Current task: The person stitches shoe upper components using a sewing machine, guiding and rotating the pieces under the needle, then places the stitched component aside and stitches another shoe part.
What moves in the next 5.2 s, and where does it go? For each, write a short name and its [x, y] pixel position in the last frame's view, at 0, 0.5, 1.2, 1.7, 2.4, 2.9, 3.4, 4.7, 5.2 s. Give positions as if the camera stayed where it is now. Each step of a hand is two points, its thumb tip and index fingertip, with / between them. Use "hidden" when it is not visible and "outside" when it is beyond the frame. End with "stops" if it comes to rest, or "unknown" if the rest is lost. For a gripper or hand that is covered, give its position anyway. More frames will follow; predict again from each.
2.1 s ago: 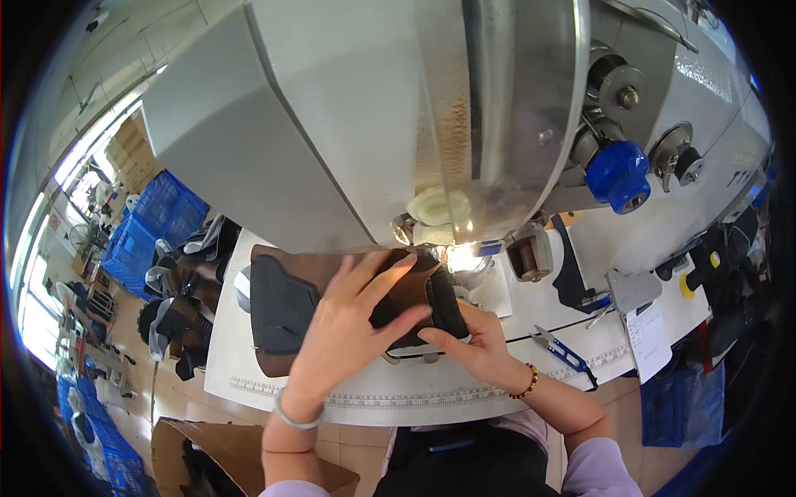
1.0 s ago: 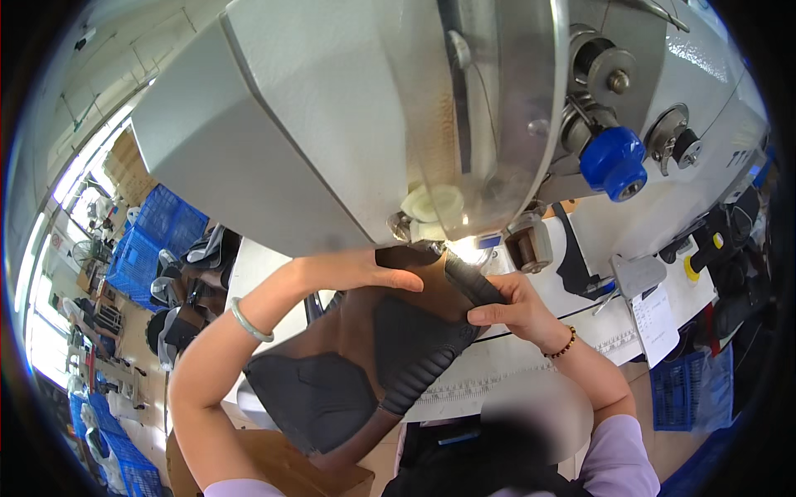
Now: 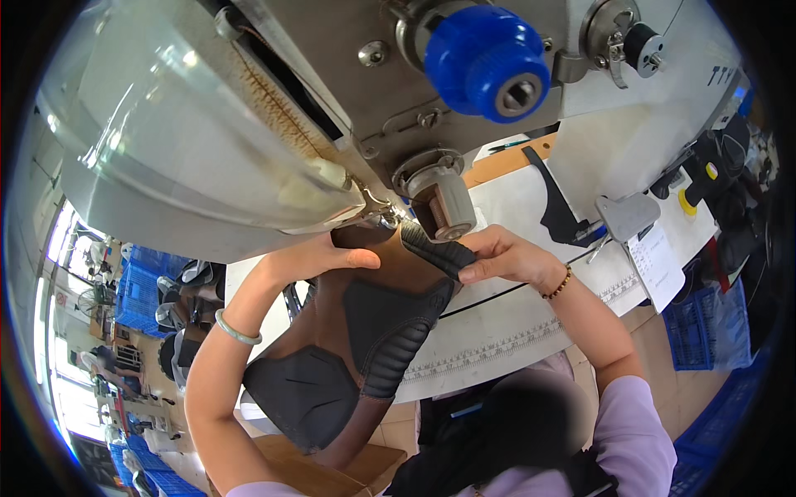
brown and black boot upper: [352, 326] [350, 317] [342, 315] [348, 342] [379, 350] [373, 353] [365, 350] [336, 303] [334, 280]
left hand: [376, 262]/[367, 214] [410, 376]/[383, 290] [380, 358]/[395, 286] [338, 288]/[320, 249] [389, 266]/[369, 221] [380, 249]/[372, 216] [362, 248]/[348, 224] [296, 398]/[319, 372] [297, 361]/[307, 342]
right hand: [460, 282]/[437, 266] [439, 277]/[420, 274] [453, 288]/[423, 275] [449, 274]/[434, 261] [469, 259]/[453, 240] [464, 255]/[453, 242] [460, 246]/[449, 238] [438, 261]/[433, 254] [433, 276]/[423, 261]

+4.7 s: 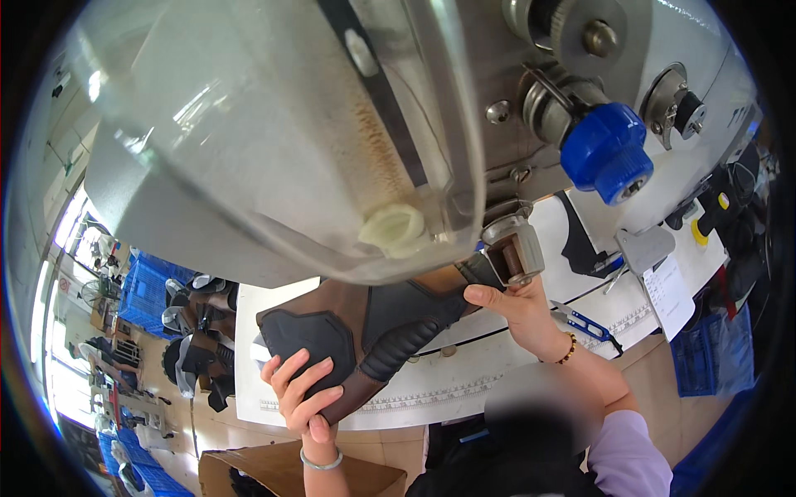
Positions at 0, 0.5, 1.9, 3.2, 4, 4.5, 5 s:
brown and black boot upper: [367, 326] [364, 302] [364, 300] [362, 311] stops
left hand: [319, 417]/[341, 392] [320, 380]/[332, 363] [417, 322]/[429, 290] [429, 330]/[417, 297] [423, 328]/[430, 300] [422, 324]/[424, 294] [424, 322]/[426, 289]
right hand: [470, 290]/[464, 282] [463, 304]/[453, 288] [461, 302]/[449, 284] [446, 310]/[434, 290] [454, 314]/[439, 296] [451, 311]/[437, 291] [452, 316]/[436, 299]

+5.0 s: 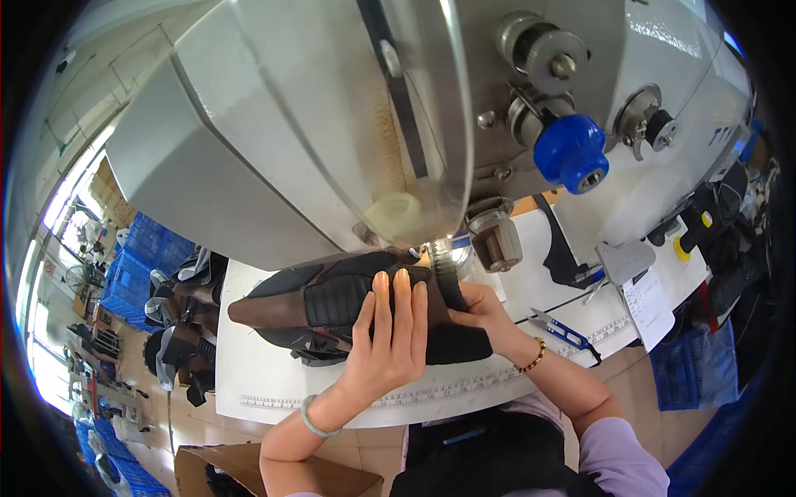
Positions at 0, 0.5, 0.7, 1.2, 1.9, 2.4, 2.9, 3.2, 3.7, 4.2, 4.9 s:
brown and black boot upper: [354, 306] [355, 307] [356, 306] [359, 316] [356, 306] [359, 307] [360, 301] [359, 302] [363, 296] stops
left hand: [409, 320]/[412, 287] [408, 319]/[411, 281] [405, 326]/[410, 279] [412, 322]/[413, 285] [413, 307]/[422, 275] [415, 307]/[422, 272] [411, 308]/[420, 272] [408, 306]/[419, 271] [416, 303]/[421, 267] [411, 299]/[422, 282] [417, 309]/[422, 280]
right hand: [436, 316]/[420, 300] [435, 309]/[420, 299] [438, 311]/[422, 302] [439, 310]/[424, 305] [450, 293]/[431, 298] [451, 292]/[432, 293] [451, 289]/[434, 286] [451, 290]/[436, 287] [452, 286]/[436, 284] [448, 294]/[433, 288] [441, 305]/[428, 284]

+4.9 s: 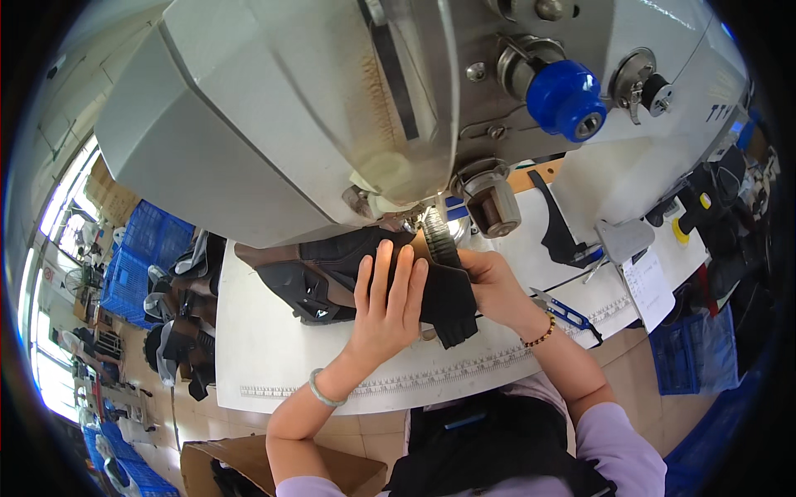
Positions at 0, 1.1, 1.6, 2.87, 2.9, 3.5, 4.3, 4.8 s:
brown and black boot upper: [361, 276] [358, 281] [360, 278] [354, 282] [355, 279] [356, 276] [375, 261] [394, 265]
left hand: [413, 290]/[418, 259] [414, 293]/[421, 255] [410, 287]/[416, 267] [405, 285]/[412, 256] [404, 285]/[411, 254] [407, 276]/[411, 245] [403, 283]/[417, 251] [401, 270]/[417, 253]
right hand: [437, 284]/[424, 263] [442, 284]/[430, 266] [438, 286]/[429, 272] [449, 290]/[437, 276] [449, 289]/[437, 275] [447, 281]/[438, 265] [464, 180]/[461, 190] [455, 174]/[453, 191]

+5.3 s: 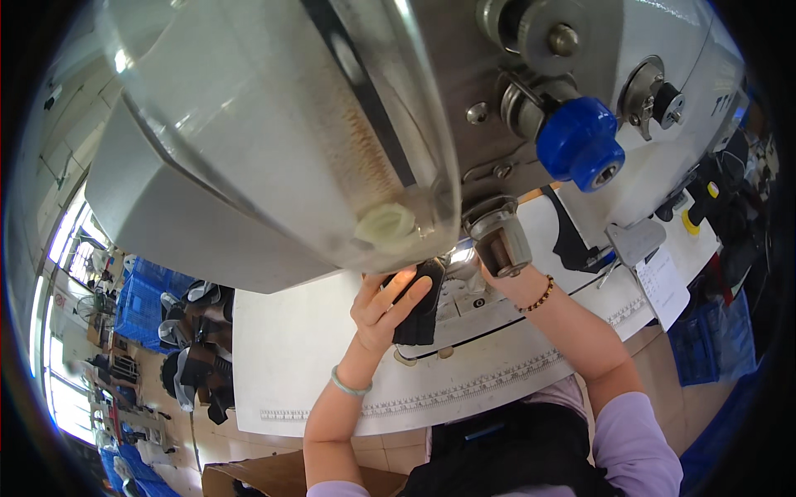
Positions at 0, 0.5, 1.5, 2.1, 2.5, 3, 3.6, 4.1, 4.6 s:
brown and black boot upper: [408, 296] [403, 308] [404, 283] [402, 284] [405, 283] [402, 284] [350, 311] [372, 304] [351, 313]
left hand: [419, 294]/[428, 280] [417, 293]/[419, 279] [414, 278]/[414, 262] [419, 281]/[416, 261] [421, 283]/[417, 262] [418, 281]/[414, 260] [410, 304]/[424, 272] [426, 301]/[407, 277] [388, 311]/[407, 281]
right hand: [475, 187]/[474, 210] [480, 196]/[476, 212] [470, 214]/[466, 202] [469, 199]/[458, 185] [459, 190]/[456, 176] [454, 191]/[445, 179] [484, 199]/[475, 214] [448, 304]/[428, 297] [441, 294]/[440, 300]

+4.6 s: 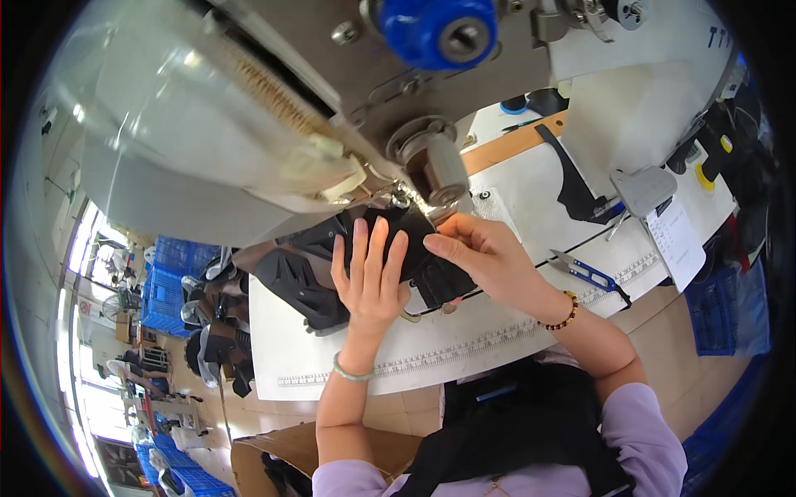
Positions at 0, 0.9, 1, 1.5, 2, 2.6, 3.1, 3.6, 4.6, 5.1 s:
brown and black boot upper: [345, 267] [345, 273] [343, 270] [340, 264] [334, 257] [331, 263] [327, 280] [340, 285] [391, 344] [392, 339]
left hand: [385, 265]/[399, 231] [387, 267]/[413, 237] [386, 264]/[412, 233] [384, 261]/[404, 223] [383, 250]/[394, 215] [379, 254]/[399, 222] [399, 260]/[402, 218] [366, 320]/[346, 273] [402, 244]/[376, 208] [397, 235]/[371, 214]
right hand: [432, 242]/[434, 250] [432, 251]/[451, 269] [430, 249]/[448, 267] [424, 240]/[434, 254] [416, 232]/[421, 248] [419, 241]/[423, 258] [435, 263]/[421, 244] [392, 288]/[386, 268] [429, 282]/[444, 286] [432, 269]/[447, 275]

